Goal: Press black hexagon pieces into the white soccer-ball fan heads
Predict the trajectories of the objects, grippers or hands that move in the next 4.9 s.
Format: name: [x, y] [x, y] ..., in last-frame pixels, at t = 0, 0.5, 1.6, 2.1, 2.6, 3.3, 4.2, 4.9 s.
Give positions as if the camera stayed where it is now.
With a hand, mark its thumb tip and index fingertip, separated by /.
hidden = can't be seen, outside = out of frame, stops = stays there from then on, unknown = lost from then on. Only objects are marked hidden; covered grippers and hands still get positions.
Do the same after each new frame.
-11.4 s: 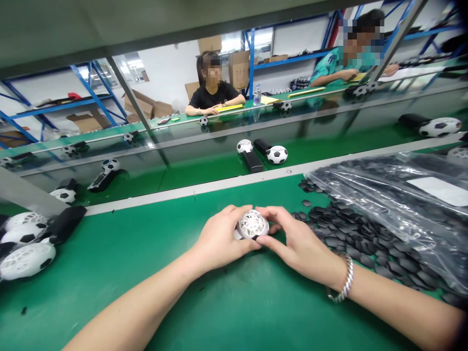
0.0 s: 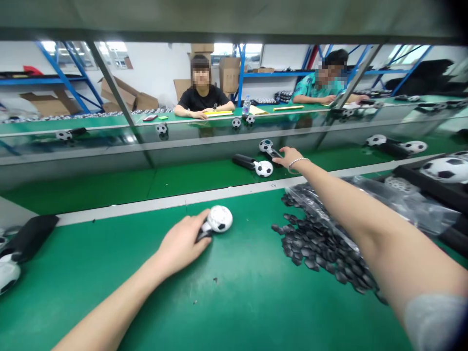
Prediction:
soccer-ball fan with black handle: [208, 226] [150, 199] [150, 212] stops
soccer-ball fan with black handle: [271, 150] [279, 148] [209, 244] [209, 244] [209, 244] [228, 235] [237, 235] [239, 234]
black hexagon piece: hidden hidden hidden hidden hidden hidden [259, 237] [251, 241]
left hand: [206, 236]/[209, 211] [153, 205]/[141, 193] [218, 253]/[204, 203] unknown
right hand: [273, 159]/[279, 152] [275, 148]/[278, 154] unknown

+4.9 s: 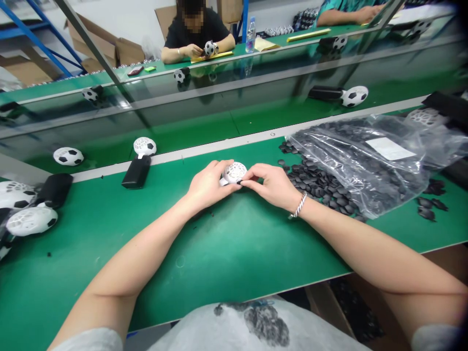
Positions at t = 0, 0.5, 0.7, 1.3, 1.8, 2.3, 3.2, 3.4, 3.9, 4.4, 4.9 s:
soccer-ball fan with black handle: [140, 160] [140, 160] [140, 160] [140, 160] [140, 160] [140, 160] [140, 160] [140, 160] [140, 160] [143, 169] [116, 193]
soccer-ball fan with black handle: [229, 176] [231, 176] [233, 176] [232, 177] [236, 184] [224, 181] [217, 173] [217, 174] [215, 171] [211, 171] [211, 171]
left hand: [238, 187]/[234, 162] [239, 186]/[236, 163] [239, 186]/[236, 164] [239, 186]/[235, 164] [239, 191]/[240, 167] [220, 183]/[241, 166] [212, 176]/[233, 161] [212, 177]/[233, 161] [216, 183]/[222, 154] [142, 185]/[135, 171] [197, 192]/[185, 157]
right hand: [243, 182]/[244, 185] [243, 181]/[247, 180] [243, 183]/[243, 168] [243, 183]/[241, 166] [257, 169]/[258, 163] [271, 166]/[269, 164] [254, 223]/[250, 212] [252, 219]/[250, 217] [275, 180]/[274, 185] [281, 175]/[277, 176] [281, 166]/[284, 170]

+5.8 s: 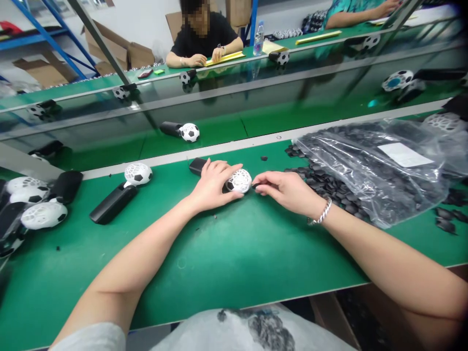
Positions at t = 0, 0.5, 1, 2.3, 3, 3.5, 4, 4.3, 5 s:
soccer-ball fan with black handle: [227, 178] [227, 178] [230, 177] [233, 175] [238, 177] [243, 171] [244, 175] [241, 177] [239, 180]
left hand: [243, 196]/[243, 167] [246, 195]/[242, 167] [244, 193]/[243, 168] [245, 199]/[247, 176] [248, 203]/[250, 181] [240, 194]/[241, 174] [237, 196]/[242, 174] [244, 198]/[242, 175] [243, 193]/[243, 178]
right hand: [258, 187]/[253, 188] [249, 189]/[248, 192] [246, 188]/[246, 173] [247, 189]/[249, 190] [258, 178]/[265, 172] [270, 175]/[272, 178] [248, 189]/[243, 191] [244, 187]/[240, 191] [241, 187]/[244, 180]

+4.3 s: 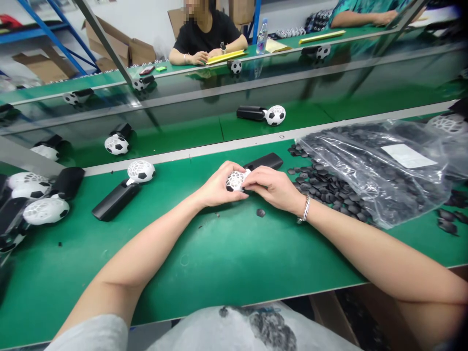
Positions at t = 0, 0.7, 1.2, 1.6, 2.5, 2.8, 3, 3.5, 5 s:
soccer-ball fan with black handle: [126, 188] [126, 188] [126, 188] [126, 188] [236, 189] [229, 176] [226, 171] [232, 177] [247, 180]
soccer-ball fan with black handle: [246, 175] [244, 178] [245, 147] [197, 101] stops
black hexagon piece: [261, 213] [261, 213] [261, 213] [257, 208] [263, 176] [262, 175] [262, 176] [248, 189] hidden
left hand: [246, 196]/[246, 174] [246, 191]/[246, 176] [238, 159]/[237, 145] [166, 158]/[148, 129] [238, 197]/[240, 176] [226, 184]/[229, 160] [215, 181]/[227, 156] [248, 198]/[243, 165] [243, 207]/[251, 178]
right hand: [248, 185]/[244, 189] [244, 185]/[248, 178] [255, 191]/[258, 186] [261, 211]/[259, 214] [265, 176]/[266, 173] [264, 176]/[263, 174] [265, 175]/[265, 176] [250, 187]/[250, 189] [284, 172]/[284, 170]

